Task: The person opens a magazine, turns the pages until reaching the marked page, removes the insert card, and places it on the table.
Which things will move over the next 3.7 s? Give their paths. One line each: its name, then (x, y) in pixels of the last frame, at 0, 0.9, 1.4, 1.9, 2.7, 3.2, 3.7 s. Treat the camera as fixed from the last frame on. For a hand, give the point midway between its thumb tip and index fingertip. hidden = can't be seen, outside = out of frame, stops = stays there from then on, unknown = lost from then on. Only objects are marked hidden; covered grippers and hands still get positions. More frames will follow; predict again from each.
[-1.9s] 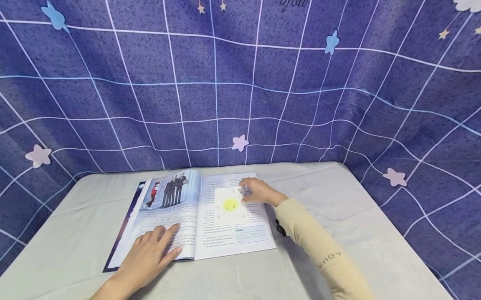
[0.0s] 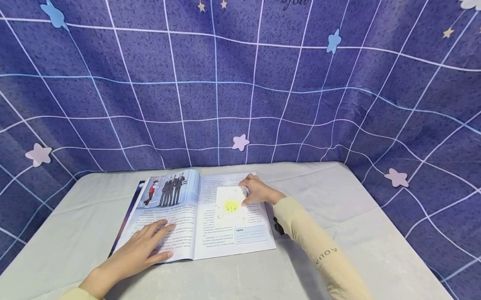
white card with yellow sun picture: (232, 205) (230, 204) (230, 204) (233, 202) (258, 194) (279, 193) hidden
right hand: (235, 195) (235, 194) (234, 192) (238, 188) (264, 181) (285, 182) unknown

